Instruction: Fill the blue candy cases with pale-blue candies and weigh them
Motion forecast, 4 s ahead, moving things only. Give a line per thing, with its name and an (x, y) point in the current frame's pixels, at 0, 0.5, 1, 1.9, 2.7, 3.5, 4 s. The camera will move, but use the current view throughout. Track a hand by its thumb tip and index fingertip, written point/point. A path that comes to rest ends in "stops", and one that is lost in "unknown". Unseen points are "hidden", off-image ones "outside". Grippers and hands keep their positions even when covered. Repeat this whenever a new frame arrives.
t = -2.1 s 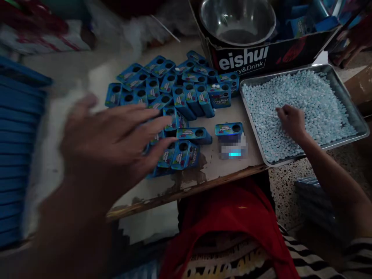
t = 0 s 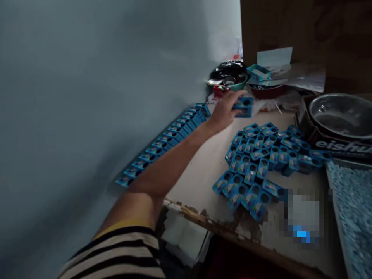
blue candy case: (243, 107) (206, 108) hidden hidden hidden hidden hidden
blue candy case: (273, 189) (273, 189) (273, 189) (315, 212) (319, 204) (308, 202) (339, 212)
left hand: (240, 110)/(245, 97) (212, 94)/(209, 96) (216, 102)/(215, 98) (218, 193)/(217, 171) (290, 254)/(299, 246) (307, 216)/(300, 190) (356, 231)/(358, 212)

